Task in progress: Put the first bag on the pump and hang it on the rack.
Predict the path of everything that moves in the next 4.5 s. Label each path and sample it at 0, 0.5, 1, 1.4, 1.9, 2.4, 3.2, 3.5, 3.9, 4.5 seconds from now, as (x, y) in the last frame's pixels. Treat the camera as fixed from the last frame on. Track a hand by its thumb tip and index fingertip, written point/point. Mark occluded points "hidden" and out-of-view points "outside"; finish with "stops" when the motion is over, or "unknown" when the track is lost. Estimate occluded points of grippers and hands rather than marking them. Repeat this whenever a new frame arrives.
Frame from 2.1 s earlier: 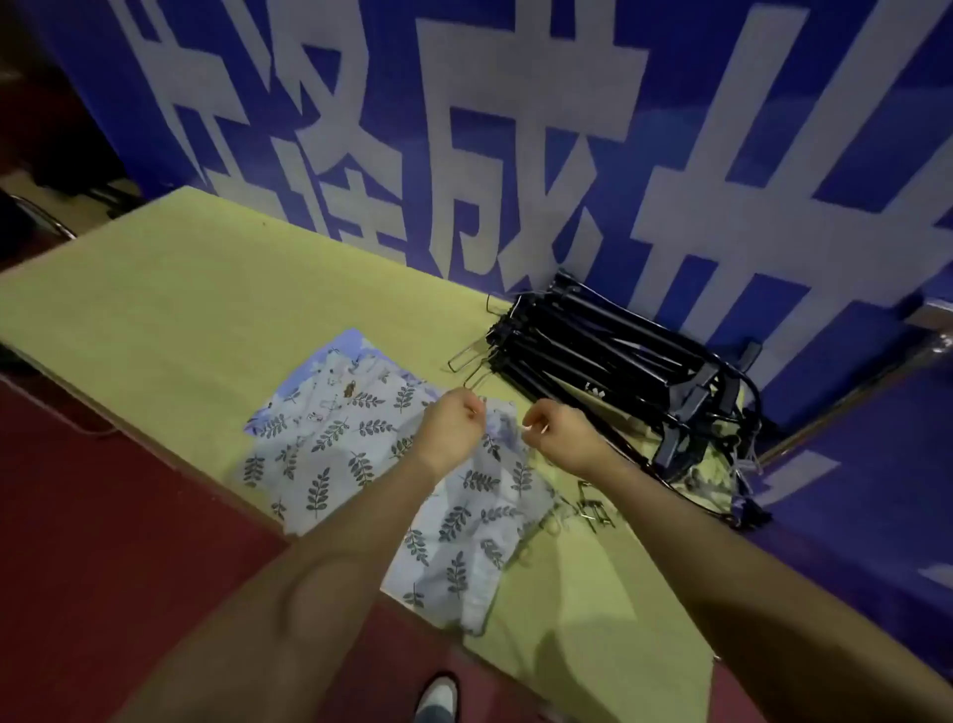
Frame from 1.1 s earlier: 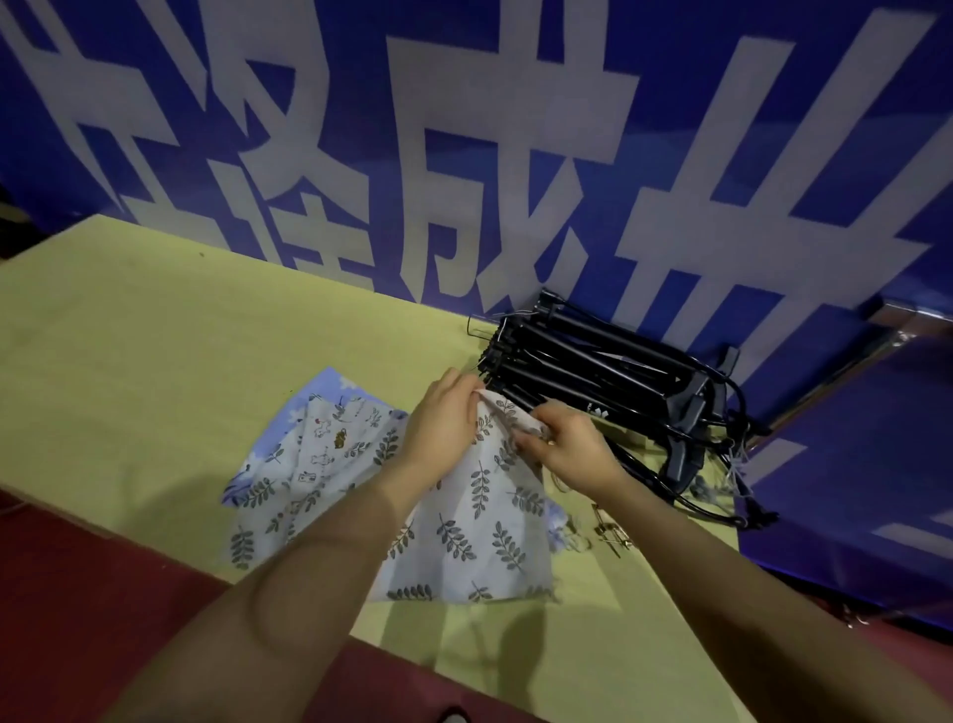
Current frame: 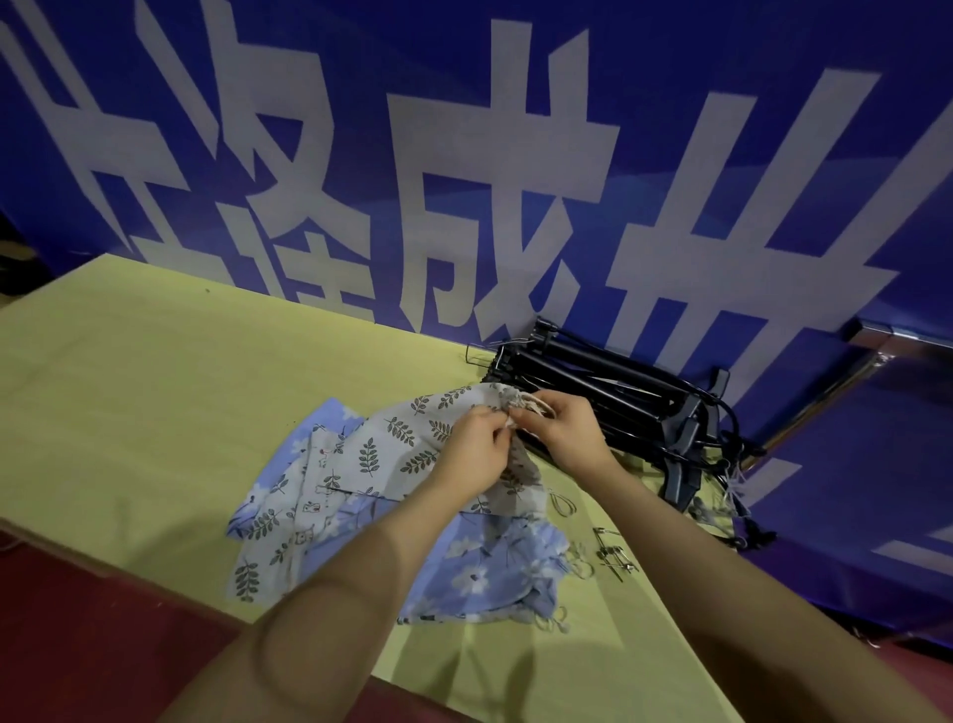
white leaf-print drawstring bag: (410, 447) (409, 455) (441, 454) (465, 457) (468, 456) (459, 457) (489, 444) (492, 444) (501, 441) (501, 449)
black hand pump: hidden hidden hidden hidden hidden hidden (589, 413) (583, 414) (598, 380) (642, 389)
left hand: (504, 423)/(508, 435) (480, 442)/(511, 409) (484, 460)/(529, 401) (514, 500)/(552, 444) (516, 490)/(552, 435) (508, 454)/(544, 398) (496, 374)/(495, 358) (498, 374)/(504, 360) (505, 375)/(514, 361) (495, 376)/(509, 341)
right hand: (512, 409)/(515, 418) (563, 417)/(561, 409) (604, 454)/(595, 453) (614, 563)/(616, 551) (621, 544)/(623, 553) (576, 458)/(578, 461) (577, 422)/(583, 393) (569, 429)/(580, 409) (591, 393)/(605, 368) (631, 407)/(637, 373)

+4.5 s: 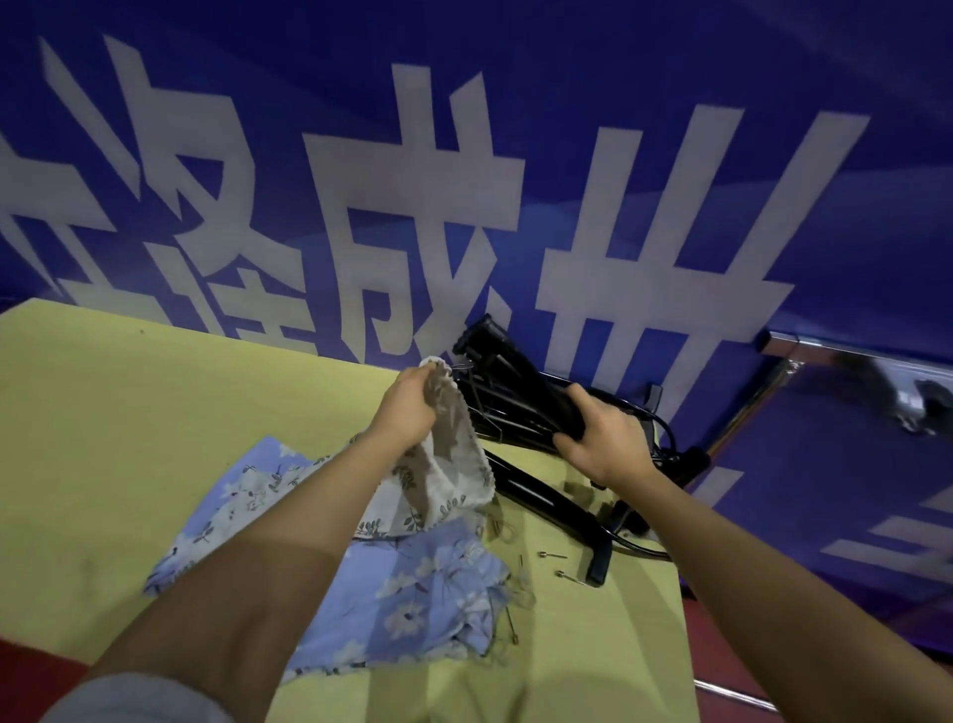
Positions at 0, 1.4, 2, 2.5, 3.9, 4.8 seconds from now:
white leaf-print drawstring bag: (424, 480) (421, 497) (406, 450) (372, 503) (381, 436) (387, 444)
black hand pump: (563, 410) (484, 355) (416, 365) (390, 385) (361, 363) (416, 334)
left hand: (421, 405)/(437, 369) (456, 397)/(440, 372) (417, 391)/(400, 367) (404, 388)/(361, 324) (388, 278)/(364, 256) (424, 312)/(396, 290)
right hand: (553, 428)/(558, 394) (499, 425)/(503, 410) (451, 371)/(431, 340) (398, 396)/(393, 400) (446, 349)/(421, 350) (475, 250)/(449, 226)

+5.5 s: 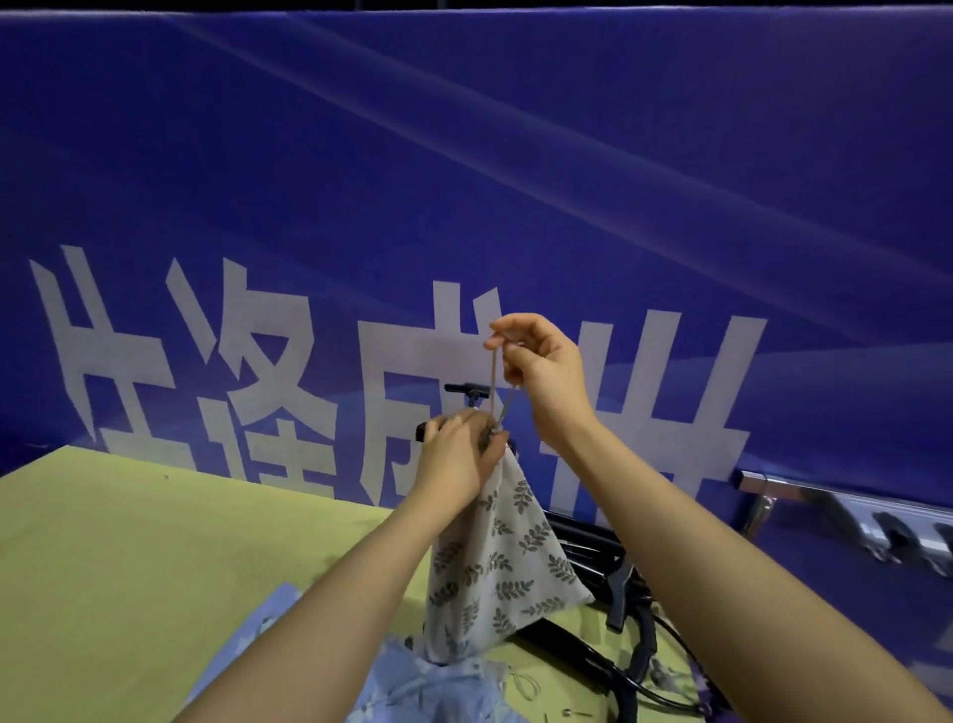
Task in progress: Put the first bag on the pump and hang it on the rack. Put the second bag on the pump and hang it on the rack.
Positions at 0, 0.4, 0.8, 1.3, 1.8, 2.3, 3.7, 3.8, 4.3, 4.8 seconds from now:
white leaf-print drawstring bag: (494, 559) (544, 566) (634, 566) (870, 666) outside (808, 680) (799, 685) stops
blue floral drawstring bag: (424, 693) (424, 693) (424, 693) (424, 693) (424, 693) (424, 693) (424, 693) (424, 693) outside (406, 691)
black hand pump: (474, 447) (513, 449) (598, 473) (845, 630) outside (868, 692) (810, 662) stops
left hand: (504, 423)/(494, 423) (541, 450)/(532, 445) (677, 460)/(652, 458) (948, 538)/(890, 535) outside (890, 558)/(906, 583) (690, 672)/(700, 682) (651, 684)/(656, 687) (476, 711)/(473, 671) (481, 646)/(459, 658)
right hand: (516, 354)/(497, 328) (593, 336)/(583, 298) (779, 345)/(786, 307) outside outside (924, 555)/(921, 564) (739, 676)/(740, 695) (707, 686)/(708, 705) (524, 721)/outside (490, 701)/(486, 694)

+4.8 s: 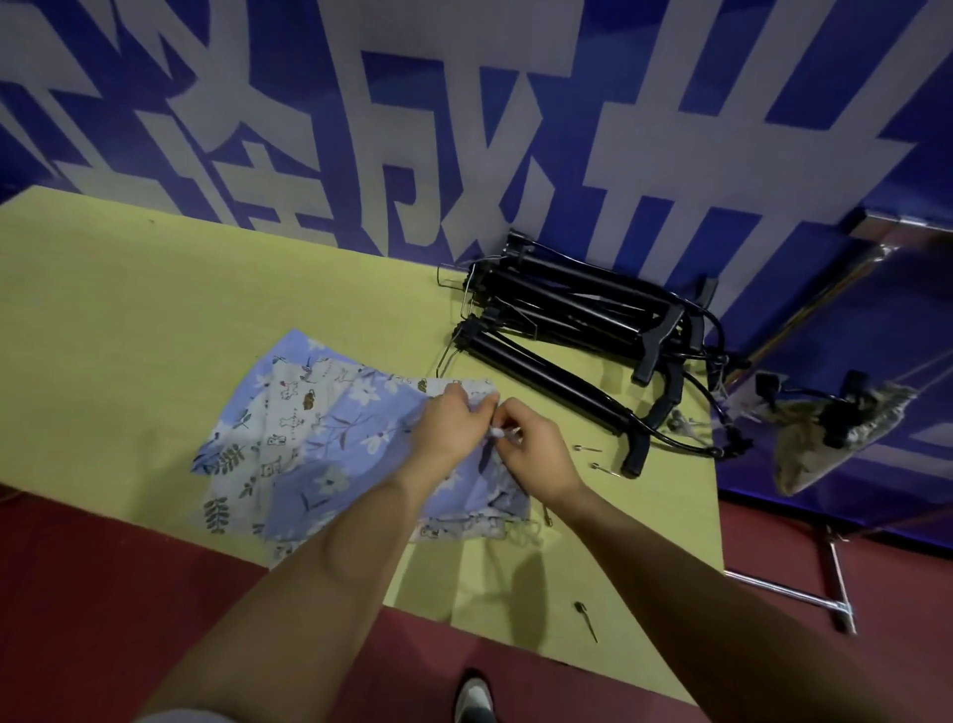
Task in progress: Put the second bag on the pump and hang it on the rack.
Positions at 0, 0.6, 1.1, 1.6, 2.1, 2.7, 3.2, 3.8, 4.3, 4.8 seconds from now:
blue floral drawstring bag: (372, 447) (368, 462) (402, 490) (409, 498) (429, 466) (428, 414) (437, 411) (454, 411) (460, 410) (465, 401)
black hand pump: (548, 380) (548, 380) (548, 380) (548, 380) (548, 380) (548, 380) (548, 380) (560, 375) (580, 344) (605, 354)
left hand: (493, 393)/(472, 402) (476, 425)/(485, 415) (507, 513)/(503, 450) (505, 516)/(505, 438) (439, 392)/(466, 333) (421, 342)/(447, 300) (446, 343)/(471, 308) (446, 346)/(465, 314) (452, 349)/(467, 337) (455, 327)/(464, 292)
right hand: (500, 438)/(496, 433) (509, 454)/(503, 452) (567, 605)/(592, 585) (564, 535)/(570, 538) (482, 410)/(485, 412) (480, 338)/(473, 317) (509, 331)/(507, 327) (538, 380)/(550, 360) (563, 361)/(577, 318) (594, 375)/(598, 333)

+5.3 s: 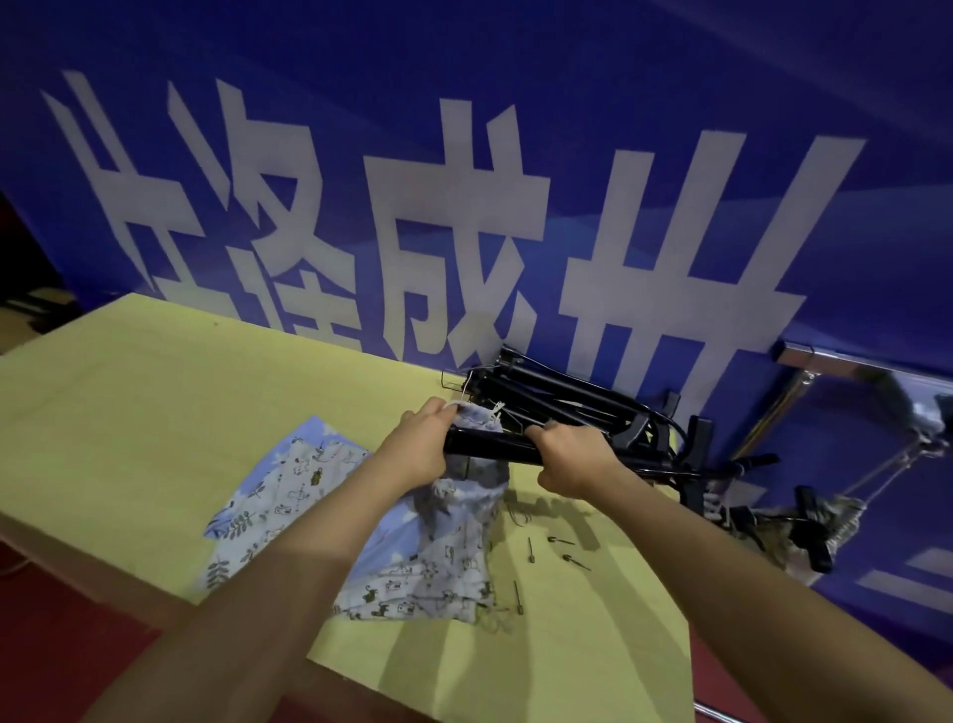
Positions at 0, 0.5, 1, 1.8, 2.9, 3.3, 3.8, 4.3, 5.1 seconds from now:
blue floral drawstring bag: (424, 499) (357, 481) (338, 501) (350, 515) (412, 513) (426, 507) (418, 501) (419, 506) (386, 460)
black hand pump: (536, 450) (524, 448) (506, 476) (541, 459) (582, 475) (592, 475) (561, 427) (455, 386) (393, 331)
left hand: (432, 453)/(454, 405) (469, 449)/(462, 418) (472, 474)/(476, 442) (518, 478)/(496, 464) (580, 490)/(559, 463) (585, 489)/(564, 464) (559, 447)/(530, 424) (465, 405)/(442, 395) (420, 346)/(396, 341)
right hand: (549, 459)/(533, 433) (518, 450)/(502, 424) (511, 484)/(516, 458) (620, 446)/(646, 407) (659, 493)/(661, 492) (679, 469)/(675, 487) (625, 447)/(633, 439) (478, 441)/(492, 397) (466, 356)/(482, 370)

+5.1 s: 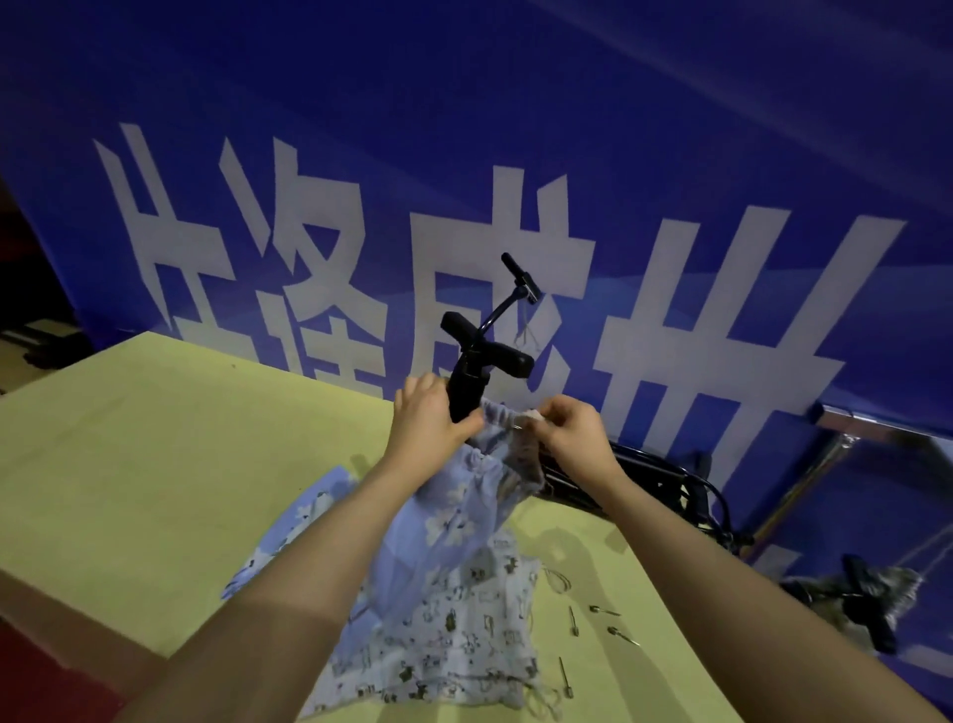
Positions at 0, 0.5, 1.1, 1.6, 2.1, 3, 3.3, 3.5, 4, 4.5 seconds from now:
blue floral drawstring bag: (439, 522) (458, 512) (448, 506) (436, 501) (428, 506) (646, 581) (861, 703) outside outside outside
black hand pump: (466, 391) (461, 410) (487, 405) (480, 400) (463, 408) (657, 419) (841, 532) (921, 585) outside outside
left hand: (477, 402)/(450, 396) (471, 436)/(438, 392) (506, 388)/(503, 376) (505, 393)/(480, 371) (493, 376)/(472, 380) (722, 387)/(659, 364) (922, 494)/(831, 455) outside/(892, 513) outside outside
right hand: (522, 414)/(538, 429) (508, 356)/(509, 373) (528, 302)/(520, 318) (520, 297)/(516, 290) (509, 269)/(507, 261) (865, 211)/(907, 281) outside outside outside outside

